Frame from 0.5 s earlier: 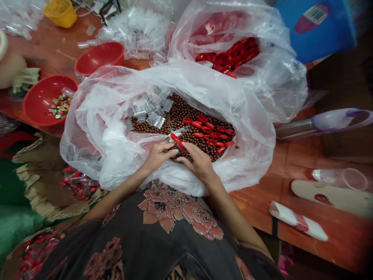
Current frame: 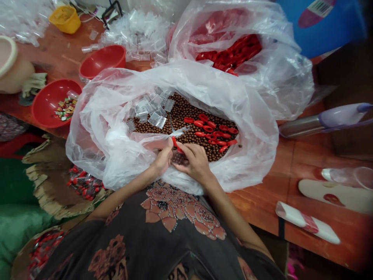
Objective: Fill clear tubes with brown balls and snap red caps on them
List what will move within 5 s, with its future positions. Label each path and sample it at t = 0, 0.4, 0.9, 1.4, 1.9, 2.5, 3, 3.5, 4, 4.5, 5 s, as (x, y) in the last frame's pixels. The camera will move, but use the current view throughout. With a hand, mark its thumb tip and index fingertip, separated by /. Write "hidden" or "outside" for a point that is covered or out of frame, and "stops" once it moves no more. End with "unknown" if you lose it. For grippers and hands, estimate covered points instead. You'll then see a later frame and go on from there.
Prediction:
clear tube with brown balls: (176, 155) (174, 159) (168, 164) (160, 154) (160, 154) (160, 154) (160, 154) (160, 154) hidden hidden hidden
red cap: (175, 143) (177, 152) (169, 154) (159, 150) stops
clear tube: hidden hidden hidden (162, 112) (184, 150) (192, 143) (197, 144) (202, 145) (194, 145) (192, 143) (188, 148)
red cap: hidden hidden hidden hidden (216, 125) (215, 144) (216, 147) (217, 139) (201, 141) (197, 137) (191, 138)
left hand: (174, 138)/(186, 146) (178, 146)/(185, 147) (167, 139)/(173, 134) (156, 123)/(164, 124) (187, 154)/(184, 150) (201, 145)/(198, 143) (198, 147)/(197, 146) (202, 147)/(201, 141) (197, 148)/(198, 143) (193, 146)/(193, 141) (187, 127)/(199, 142)
right hand: (176, 162)/(178, 145) (174, 164)/(180, 144) (165, 173)/(169, 150) (191, 119)/(187, 116) (212, 128)/(214, 120) (216, 148)/(216, 136) (218, 151)/(220, 139) (218, 145)/(219, 133) (206, 149)/(203, 139) (188, 151)/(196, 132) (184, 155)/(189, 135)

